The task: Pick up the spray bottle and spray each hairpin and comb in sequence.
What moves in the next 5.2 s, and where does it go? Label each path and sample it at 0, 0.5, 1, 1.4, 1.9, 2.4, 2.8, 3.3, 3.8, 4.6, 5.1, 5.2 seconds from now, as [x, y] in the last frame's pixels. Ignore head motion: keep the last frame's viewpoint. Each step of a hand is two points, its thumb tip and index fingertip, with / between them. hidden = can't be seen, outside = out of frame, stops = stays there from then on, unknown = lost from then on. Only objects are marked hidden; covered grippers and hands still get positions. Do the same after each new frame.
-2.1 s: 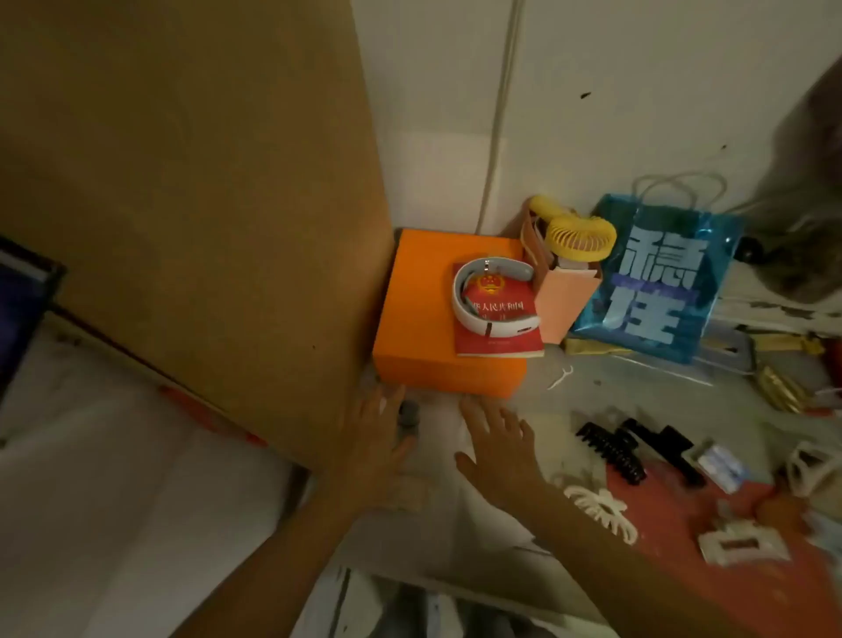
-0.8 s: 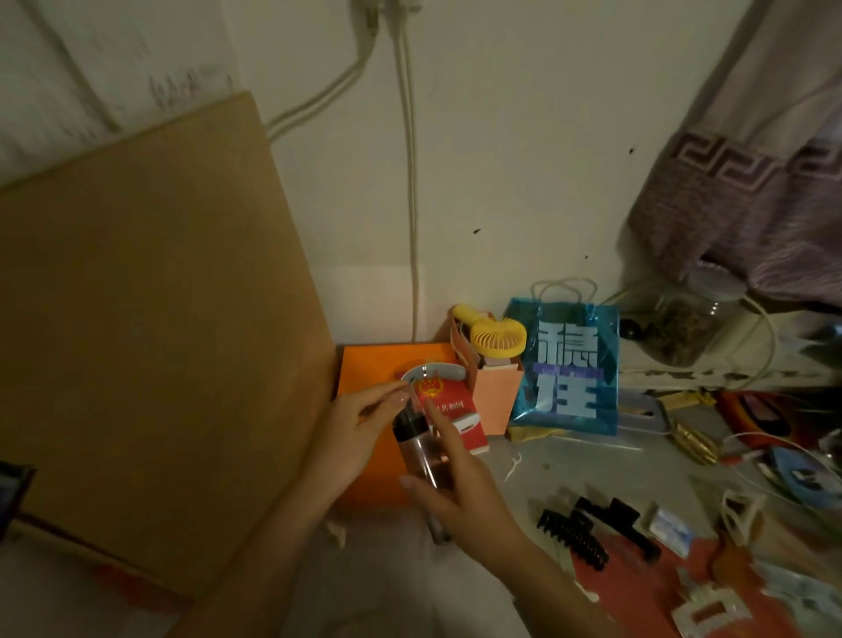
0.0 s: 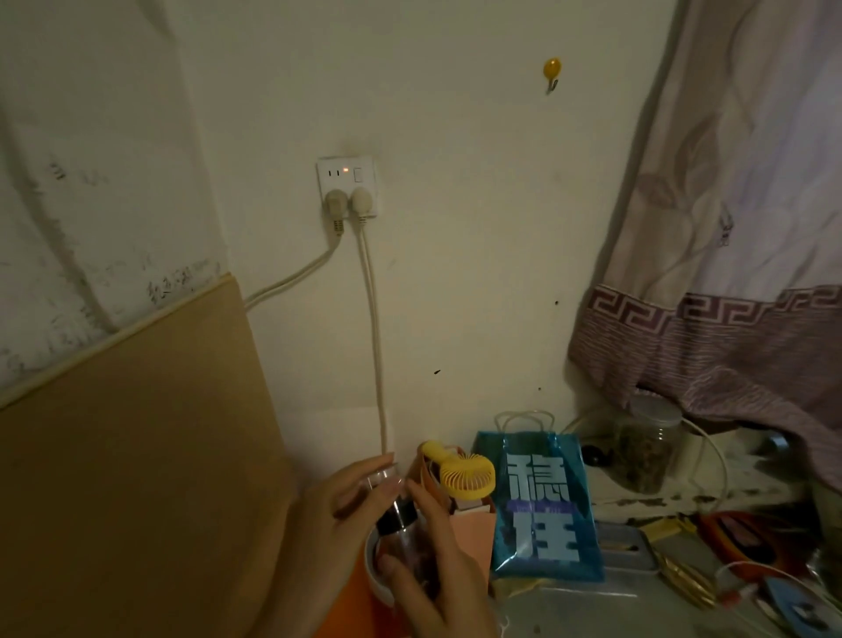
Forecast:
clear spray bottle with black nozzle: [414, 559] [416, 562] [422, 590] [415, 614] outside outside outside outside outside outside outside outside
clear plastic bottle cap: [385, 484] [386, 485] [379, 489] [355, 512] [344, 613] outside outside outside hidden hidden hidden hidden
left hand: [396, 484]/[400, 460] [396, 482]/[403, 458] [391, 488]/[400, 458] [368, 508]/[366, 473] [359, 615]/[348, 577] outside outside outside outside outside outside outside
right hand: [371, 567]/[392, 487] [383, 553]/[390, 491] [397, 565]/[408, 483] [392, 595]/[411, 510] outside/[403, 581] outside outside outside outside outside outside outside

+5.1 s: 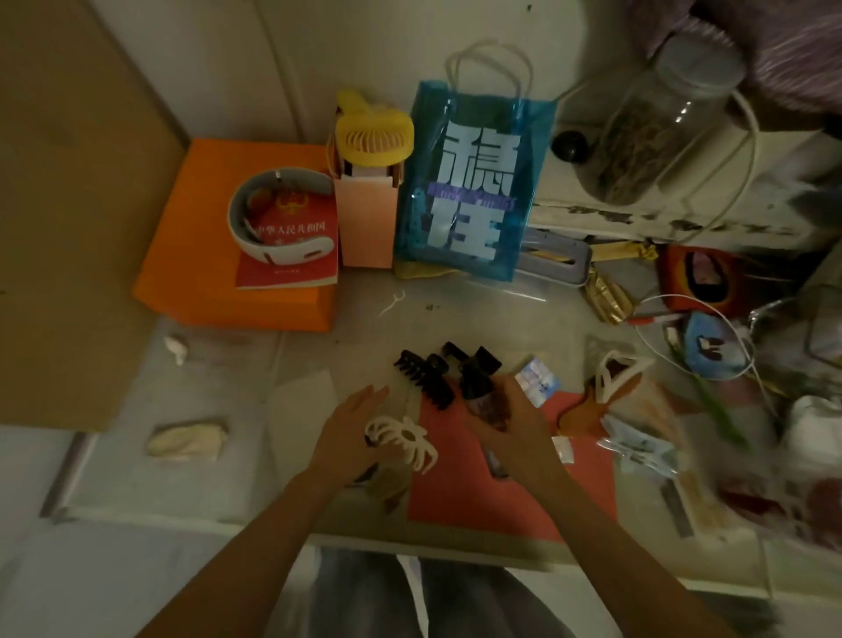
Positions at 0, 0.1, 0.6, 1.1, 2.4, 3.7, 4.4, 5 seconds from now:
clear spray bottle with black nozzle: [487, 421] [488, 426] [488, 439] [481, 458] [642, 278] hidden hidden hidden
cream claw hair clip with looped teeth: [403, 441] [403, 441] [405, 442] [401, 442] [473, 205] hidden hidden hidden
left hand: [408, 443]/[380, 381] [410, 450]/[382, 388] [396, 455]/[393, 414] [397, 457]/[384, 424] [463, 237]/[451, 158] unknown
right hand: [464, 410]/[480, 385] [463, 415]/[477, 388] [464, 436]/[479, 405] [458, 453]/[473, 417] [588, 236]/[713, 87] unknown

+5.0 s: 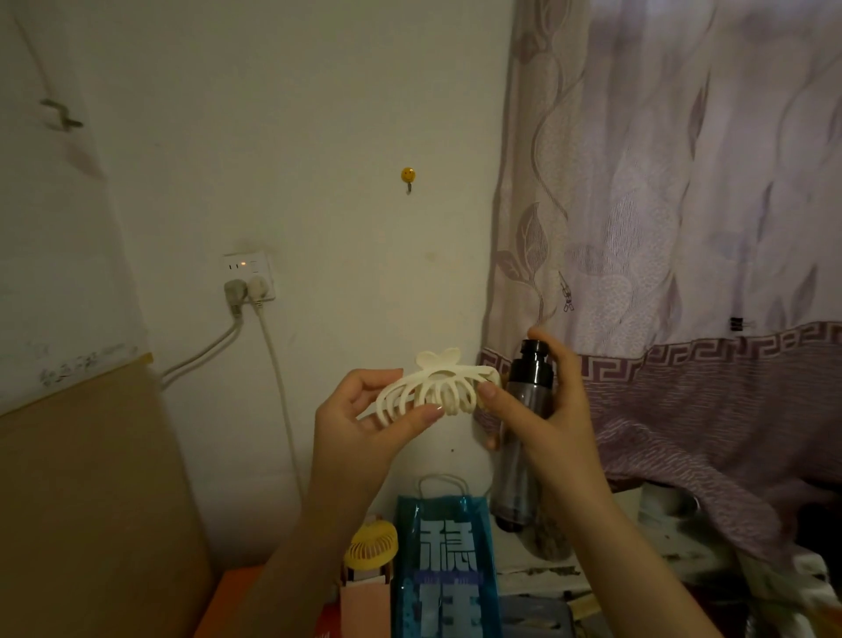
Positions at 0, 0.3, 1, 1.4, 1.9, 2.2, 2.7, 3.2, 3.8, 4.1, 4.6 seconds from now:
clear spray bottle with black nozzle: [522, 437] [531, 430] [524, 432] [522, 424] [515, 422] [516, 415] [514, 422] [502, 437] [492, 455] [477, 458] [497, 454]
cream claw hair clip with looped teeth: [437, 389] [440, 409] [439, 450] [436, 425] [412, 379] [408, 377] [404, 376] [404, 376] [414, 377] [418, 377] [421, 401]
left hand: [437, 414]/[408, 377] [428, 403]/[410, 335] [436, 407]/[457, 392] [420, 393]/[436, 381] [383, 362]/[393, 347] [379, 363]/[389, 345] [375, 360]/[383, 344] [373, 363]/[381, 346] [382, 366]/[388, 349] [385, 374]/[390, 358] [407, 398]/[379, 340]
right hand: [482, 393]/[519, 328] [483, 402]/[505, 327] [475, 421]/[481, 340] [478, 397]/[508, 317] [474, 393]/[495, 337] [479, 381]/[495, 345] [477, 396]/[496, 352] [466, 407]/[483, 373] [447, 429]/[507, 345] [433, 424]/[482, 356] [456, 430]/[477, 373]

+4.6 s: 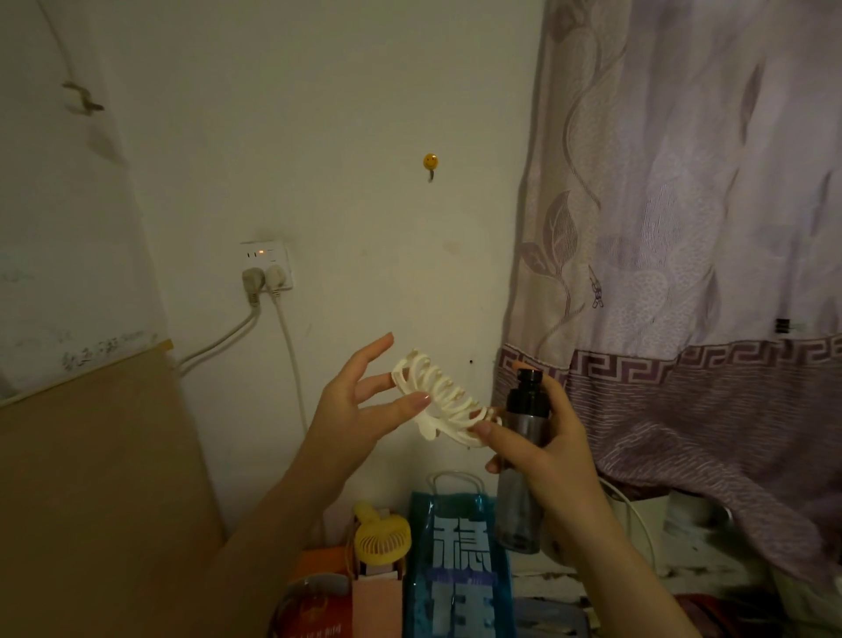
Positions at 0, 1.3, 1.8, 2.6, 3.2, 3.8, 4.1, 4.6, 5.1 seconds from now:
clear spray bottle with black nozzle: [521, 460] [532, 448] [537, 451] [523, 505] [504, 552] outside outside outside outside
cream claw hair clip with looped teeth: [441, 400] [415, 391] [418, 402] [430, 460] [430, 496] [394, 591] outside outside outside
left hand: [426, 397]/[397, 334] [397, 378]/[380, 344] [397, 389]/[381, 356] [421, 447]/[412, 406] [425, 487]/[407, 443] [396, 631]/[364, 553] outside/[342, 628] outside outside
right hand: [478, 432]/[501, 372] [494, 412]/[511, 379] [494, 417]/[521, 374] [463, 497]/[480, 405] [456, 532]/[479, 453] [425, 621]/[445, 545] outside/[411, 621] outside outside

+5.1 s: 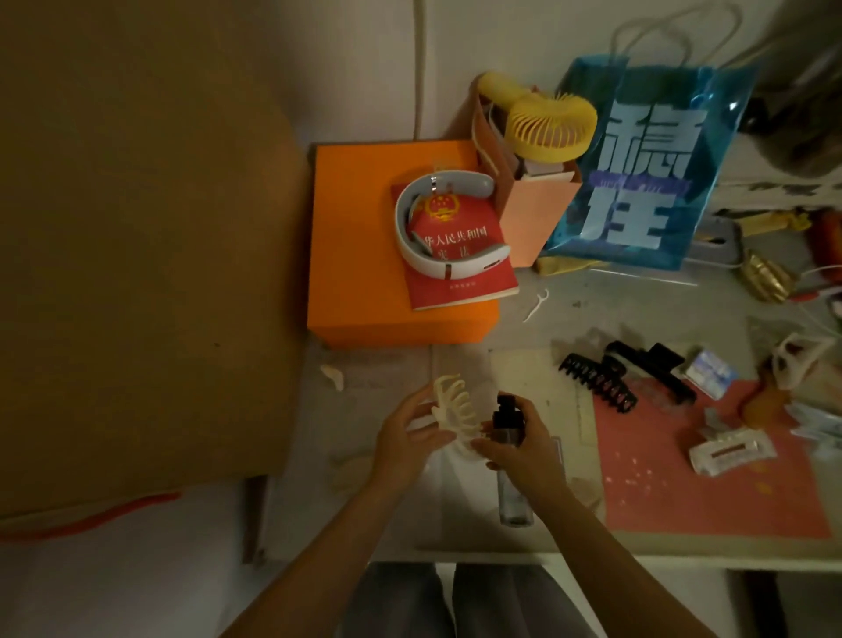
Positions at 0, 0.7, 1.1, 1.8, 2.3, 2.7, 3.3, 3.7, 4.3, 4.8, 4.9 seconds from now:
clear spray bottle with black nozzle: [512, 460] [502, 464] [508, 465] [654, 445] [737, 438] [732, 444] [746, 439] [814, 380] outside hidden hidden
black claw hair clip with long teeth: [599, 381] [599, 381] [599, 381] [599, 381] [606, 381] [600, 382] [609, 380] [698, 323] outside outside hidden
left hand: [454, 430]/[441, 388] [453, 426]/[447, 402] [455, 428]/[440, 393] [579, 406]/[561, 364] [631, 396]/[597, 353] [637, 391]/[606, 352] [636, 382]/[616, 349] [727, 316]/[702, 280] outside unknown
right hand: [474, 441]/[495, 399] [465, 438]/[494, 411] [471, 436]/[500, 410] [616, 413]/[647, 376] [693, 410]/[696, 381] [687, 419]/[703, 377] [707, 408]/[702, 372] [758, 358]/[794, 298] outside unknown

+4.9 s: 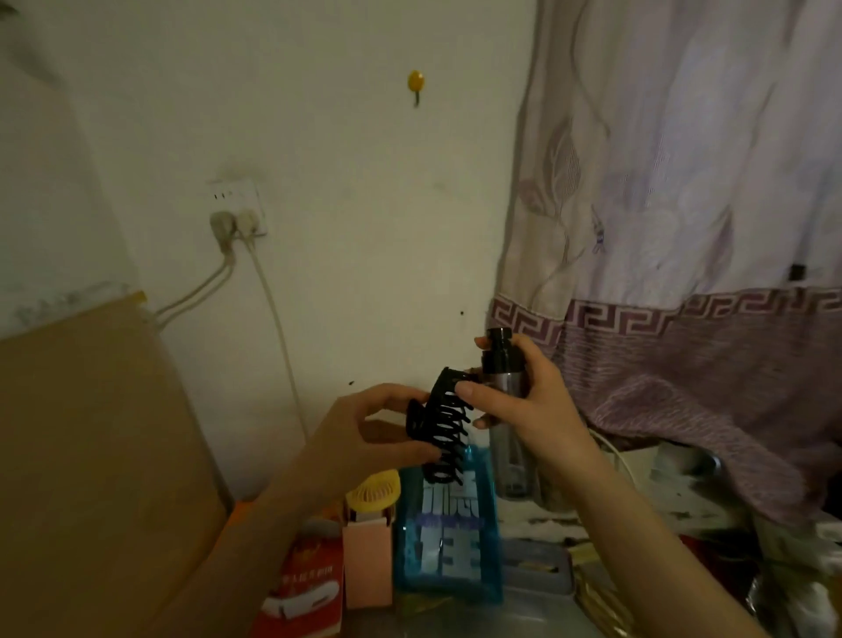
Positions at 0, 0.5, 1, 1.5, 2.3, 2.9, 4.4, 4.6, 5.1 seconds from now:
clear spray bottle with black nozzle: [509, 414] [545, 332] [559, 260] [555, 256] [548, 327] [547, 353] [552, 346] [556, 338] [560, 331]
black claw hair clip with long teeth: [443, 425] [437, 307] [430, 230] [434, 242] [433, 247] [438, 253] [451, 296] [452, 303] [438, 286]
left hand: [434, 454]/[436, 403] [419, 324]/[417, 288] [414, 242]/[415, 207] [420, 254]/[420, 212] [419, 262]/[416, 221] [424, 268]/[420, 228] [453, 286]/[452, 235] [449, 297]/[448, 267] [425, 293]/[426, 259]
right hand: [458, 391]/[473, 347] [490, 308]/[532, 224] [492, 226]/[539, 126] [503, 219]/[525, 154] [498, 291]/[527, 228] [506, 317]/[563, 239] [497, 323]/[520, 249] [503, 311]/[528, 236] [514, 291]/[577, 202]

